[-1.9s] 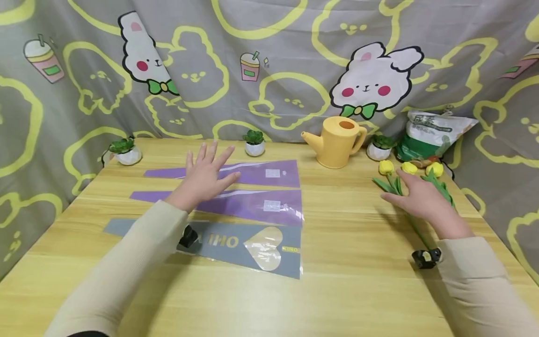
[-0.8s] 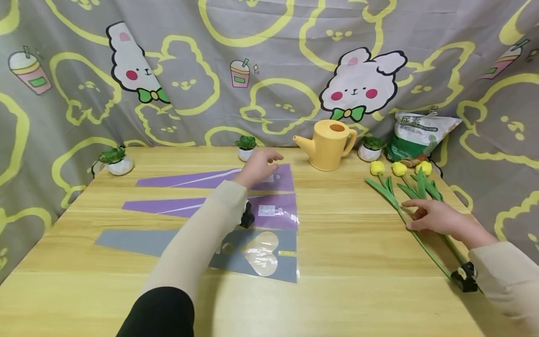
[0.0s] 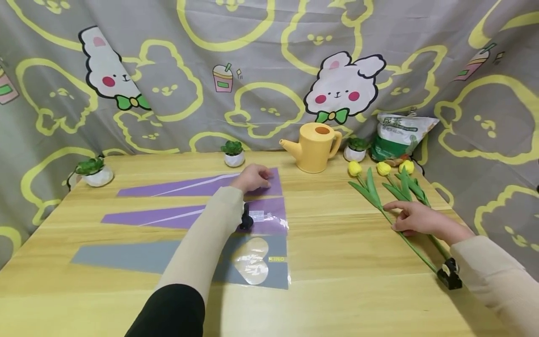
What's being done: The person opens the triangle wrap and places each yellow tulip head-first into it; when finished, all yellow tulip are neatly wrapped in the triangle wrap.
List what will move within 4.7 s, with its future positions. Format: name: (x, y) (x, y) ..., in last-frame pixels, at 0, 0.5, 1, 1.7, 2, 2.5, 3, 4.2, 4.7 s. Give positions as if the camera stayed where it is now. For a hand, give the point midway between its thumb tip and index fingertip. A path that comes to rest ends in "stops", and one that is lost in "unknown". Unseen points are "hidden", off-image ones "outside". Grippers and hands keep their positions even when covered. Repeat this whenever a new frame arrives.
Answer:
yellow tulip with green stem: (382, 211) (382, 211) (379, 209) (379, 209) (378, 209) (377, 208) (376, 207) (382, 195) (383, 167)
left hand: (271, 182) (270, 184) (269, 184) (268, 182) (268, 183) (269, 183) (269, 182) (266, 178) (262, 174)
right hand: (390, 219) (392, 225) (392, 225) (391, 225) (392, 225) (391, 226) (392, 226) (395, 211) (387, 188)

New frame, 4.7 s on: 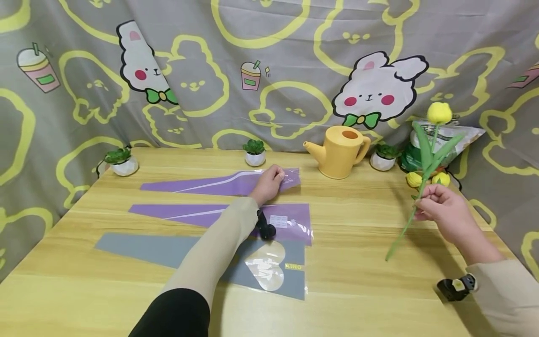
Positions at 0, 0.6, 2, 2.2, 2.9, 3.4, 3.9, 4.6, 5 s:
yellow tulip with green stem: (424, 180) (429, 169) (372, 175) (357, 174) (340, 176) (340, 183) (338, 186) (338, 191) (338, 191)
left hand: (284, 175) (288, 177) (289, 178) (289, 178) (290, 179) (293, 186) stops
right hand: (422, 202) (407, 186) (351, 180) (340, 180) (322, 181) (323, 187) (373, 183) (373, 171) (357, 183)

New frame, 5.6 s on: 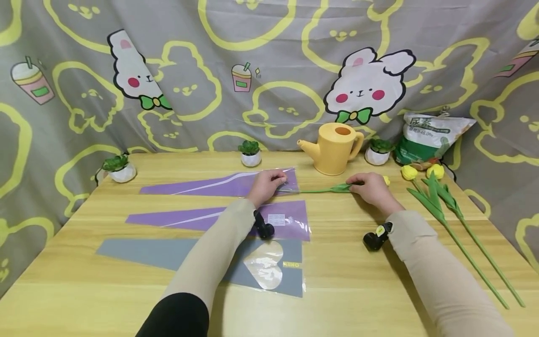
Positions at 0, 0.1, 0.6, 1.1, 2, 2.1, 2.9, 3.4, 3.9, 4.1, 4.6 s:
yellow tulip with green stem: (332, 189) (332, 188) (331, 183) (318, 183) (296, 189) (295, 188) (295, 192) (295, 191) (295, 193) (293, 192) (283, 191)
right hand: (351, 185) (351, 184) (351, 179) (337, 179) (315, 184) (314, 185) (341, 176) (344, 183) (346, 182) (343, 182) (329, 183)

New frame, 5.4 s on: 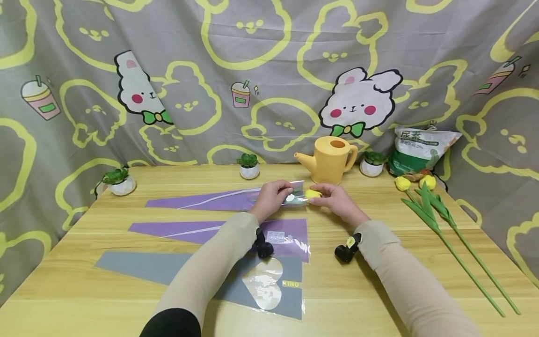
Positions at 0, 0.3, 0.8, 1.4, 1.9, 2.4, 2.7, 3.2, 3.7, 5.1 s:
yellow tulip with green stem: (266, 200) (263, 201) (256, 200) (251, 200) stops
left hand: (294, 189) (294, 190) (294, 189) (293, 188) (293, 187) (293, 185) (292, 185) (294, 190) (297, 192) (283, 232)
right hand: (312, 195) (311, 196) (307, 194) (304, 195) (302, 195) (300, 195) (300, 195) (300, 197) (324, 191) (434, 220)

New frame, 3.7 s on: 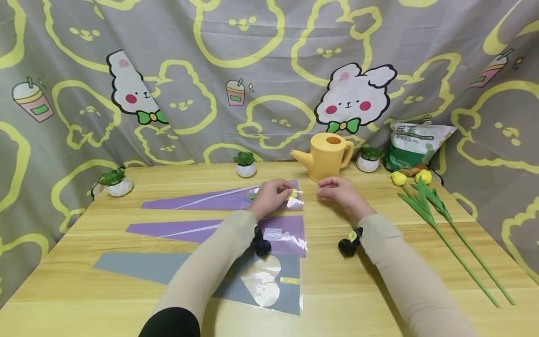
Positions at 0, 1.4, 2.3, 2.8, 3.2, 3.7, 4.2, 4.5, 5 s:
yellow tulip with green stem: (432, 224) (432, 224) (432, 225) (432, 225) (430, 227) (422, 218) (401, 202) (390, 199) (380, 195)
left hand: (293, 189) (280, 230) (275, 236) (274, 234) (274, 234) (272, 232) stops
right hand: (320, 188) (430, 215) (433, 222) (435, 226) (436, 230) (422, 221) (404, 207) (391, 202) (378, 197)

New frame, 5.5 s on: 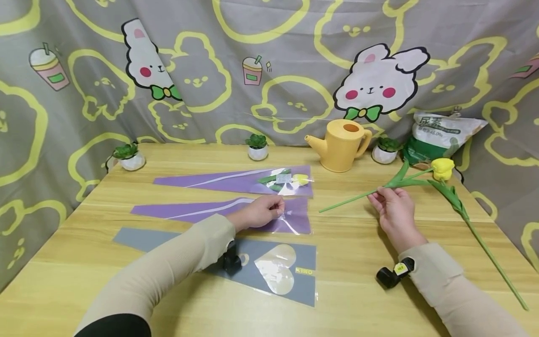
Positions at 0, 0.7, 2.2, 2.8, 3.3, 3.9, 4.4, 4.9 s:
yellow tulip with green stem: (385, 187) (384, 189) (381, 189) (379, 189) (379, 189) (370, 191) (356, 193) (349, 194)
left hand: (282, 214) (288, 213) (291, 211) (295, 217) stops
right hand: (384, 187) (381, 188) (379, 189) (377, 189) (378, 189) (367, 192) (354, 194) (345, 196)

